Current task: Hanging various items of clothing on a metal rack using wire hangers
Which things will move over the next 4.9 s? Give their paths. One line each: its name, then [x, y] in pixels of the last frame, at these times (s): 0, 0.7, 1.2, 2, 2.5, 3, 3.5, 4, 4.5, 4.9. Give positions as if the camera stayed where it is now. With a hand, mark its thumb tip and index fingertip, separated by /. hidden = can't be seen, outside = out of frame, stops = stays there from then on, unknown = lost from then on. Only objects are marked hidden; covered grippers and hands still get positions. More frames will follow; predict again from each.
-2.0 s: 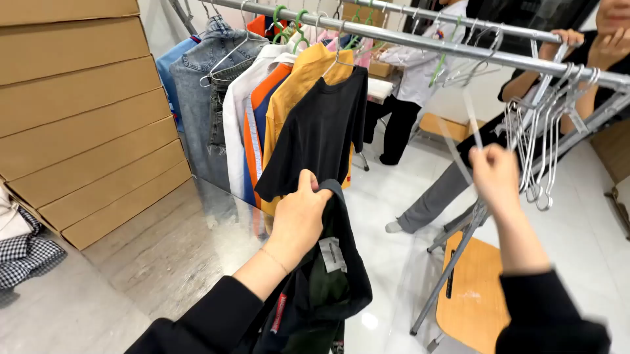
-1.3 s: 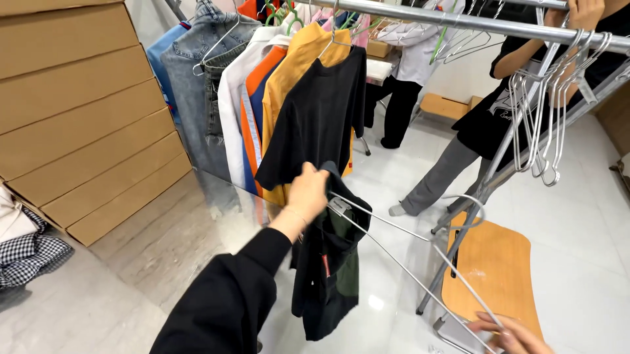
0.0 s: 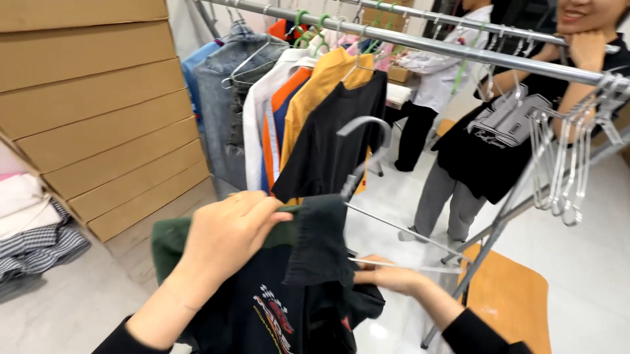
green and black racing shirt: [276, 290] [298, 254] [342, 266] [391, 204] [400, 157] [361, 134] [361, 159] [342, 158] stops
white collared shirt: [24, 208] [24, 208] [24, 208] [24, 208] [24, 208] [24, 208] [24, 208] [24, 208] [24, 208] outside
silver wire hanger: [359, 221] [290, 176] [388, 188] [429, 124] [408, 73] [378, 65] stops
left hand: [286, 214]/[267, 218] [233, 206]/[226, 212] [331, 196]/[315, 205] [335, 142]/[324, 145] [370, 143]/[367, 141] [357, 134]/[365, 142] [321, 261]/[321, 252] [161, 302]/[167, 294] outside outside
right hand: [350, 276]/[353, 281] [310, 318]/[301, 304] [428, 217]/[425, 218] [469, 170]/[470, 169] [409, 120]/[409, 116] [365, 114]/[378, 109] [342, 237]/[354, 230] [261, 239]/[257, 234] [202, 240]/[205, 235] [227, 214]/[231, 207]

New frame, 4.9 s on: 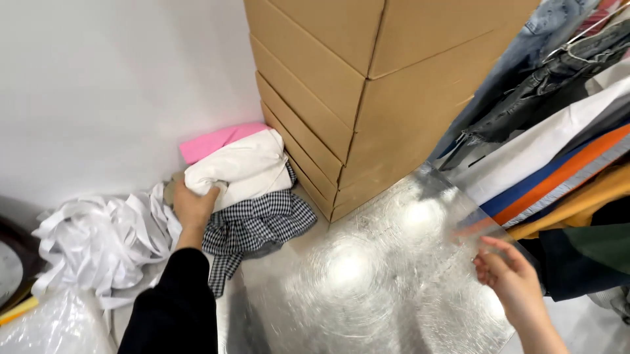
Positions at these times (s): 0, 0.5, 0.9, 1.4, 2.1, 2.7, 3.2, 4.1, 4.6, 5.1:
white collared shirt: [239, 169] [325, 217] outside outside outside outside outside outside outside outside
left hand: [217, 187]/[190, 181] [271, 216]/[217, 162] outside/[595, 302] outside outside outside outside outside outside outside
right hand: [483, 253]/[482, 241] [529, 235]/[518, 218] outside outside outside outside outside outside outside unknown

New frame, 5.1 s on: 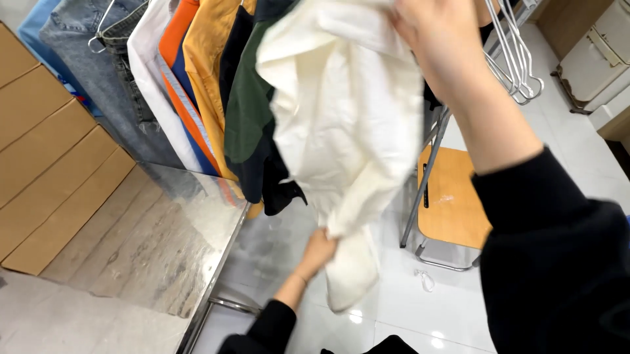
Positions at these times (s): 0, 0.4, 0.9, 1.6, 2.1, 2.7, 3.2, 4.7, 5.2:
white collared shirt: [345, 138] [360, 244] [376, 197] [378, 140] [339, 103] [351, 153] [324, 189] [357, 248] [326, 246]
silver wire hanger: hidden hidden hidden hidden [478, 8] [473, 27] [452, 178] [427, 193] [332, 202]
left hand: [340, 235]/[341, 234] [369, 157]/[369, 170] [329, 228]/[334, 223] [306, 98]/[309, 75] [346, 79]/[356, 78] [325, 105]/[337, 87] [289, 160]/[305, 138] [359, 202]/[338, 224] [265, 242]/[256, 252]
right hand: [397, 2]/outside [393, 201]/[373, 187] [373, 128]/[372, 137] [469, 80]/[479, 72] [513, 46]/[521, 67] [483, 90]/[501, 98] [499, 235]/[471, 214] [396, 236]/[392, 242] [443, 175]/[444, 165]

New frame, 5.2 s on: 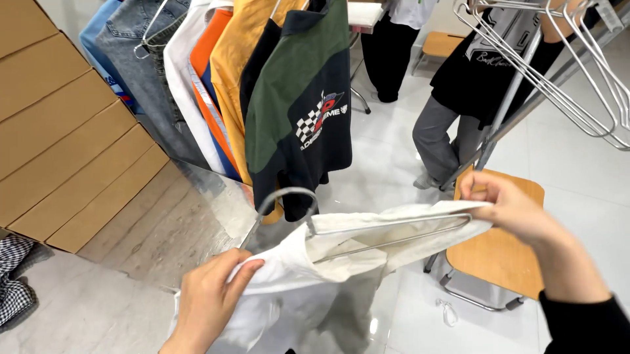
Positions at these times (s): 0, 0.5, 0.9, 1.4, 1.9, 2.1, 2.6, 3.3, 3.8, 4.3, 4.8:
white collared shirt: [320, 275] [375, 258] [353, 251] [402, 176] [325, 48] [329, 40] [323, 120] stops
black and white checkered garment: [14, 285] [14, 285] [14, 285] [14, 285] [14, 285] [14, 285] [14, 285] [14, 285] [24, 303] [68, 324] [199, 293]
silver wire hanger: [325, 238] [347, 201] [407, 205] [463, 133] outside outside outside hidden hidden hidden hidden
left hand: [257, 264]/[248, 270] [302, 233]/[292, 236] [335, 218]/[315, 221] [324, 170]/[322, 161] [337, 72]/[351, 73] [341, 97]/[345, 91] [282, 201]/[279, 189] outside [34, 310]/outside [96, 307]/[90, 303] [181, 246]/[195, 250]
right hand: [467, 213]/[469, 203] [339, 310]/[353, 300] [453, 233]/[443, 222] [498, 181]/[494, 188] [347, 26]/[360, 18] [345, 51]/[356, 42] [309, 190]/[311, 174] [177, 234]/[175, 234] [164, 246]/[163, 247] [150, 274]/[157, 260] [231, 287]/[253, 248]

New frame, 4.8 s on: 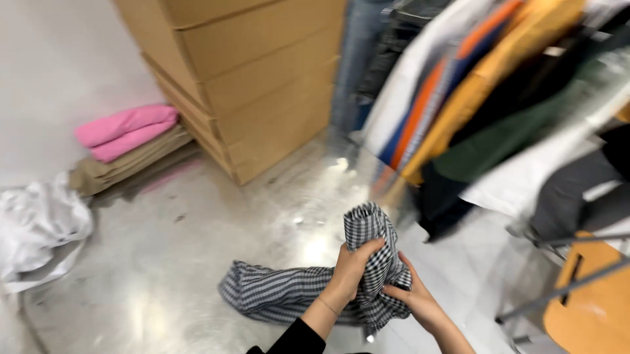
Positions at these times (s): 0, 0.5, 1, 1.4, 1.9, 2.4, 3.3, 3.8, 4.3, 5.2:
black and white checkered garment: [349, 280] [532, 303] outside outside outside outside outside outside [618, 277] [559, 283]
left hand: [382, 239]/[366, 239] [463, 285]/[461, 254] [547, 279]/[532, 265] [545, 264]/[532, 251] [511, 298]/[518, 258] [478, 317]/[478, 324] outside [497, 290]/[484, 260] [549, 224]/[601, 215] [524, 218]/[542, 186]
right hand: [383, 288]/[398, 253] [582, 295]/[581, 272] outside outside outside/[620, 291] [615, 336]/[608, 318] [624, 318]/[615, 305] [623, 348]/[624, 335] outside outside

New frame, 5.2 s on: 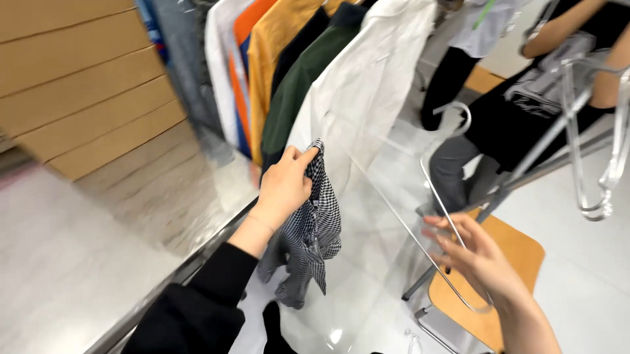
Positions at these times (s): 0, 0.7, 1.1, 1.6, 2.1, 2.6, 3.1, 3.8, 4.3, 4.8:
black and white checkered garment: [310, 231] [309, 269] [328, 258] [370, 280] [365, 268] [376, 282] [392, 277] [426, 226] [432, 170] [397, 133]
silver wire hanger: [428, 202] [397, 227] [389, 216] [453, 245] [360, 208] [404, 214] [432, 224] [512, 187] [493, 63] [445, 38]
left hand: [300, 180]/[315, 150] [288, 184]/[293, 159] [375, 242]/[389, 203] [403, 230]/[362, 231] [327, 203]/[299, 197] [360, 217]/[345, 215] [390, 222]/[372, 220] [348, 149]/[342, 152] [367, 179]/[370, 162] [337, 166]/[343, 153]
right hand: [441, 242]/[440, 231] [442, 284]/[420, 248] [419, 272]/[398, 240] [524, 261]/[457, 258] [479, 275]/[486, 275] [445, 273]/[445, 275] [466, 235]/[459, 229] [551, 227]/[547, 234] [480, 118]/[482, 115] [422, 87]/[437, 76]

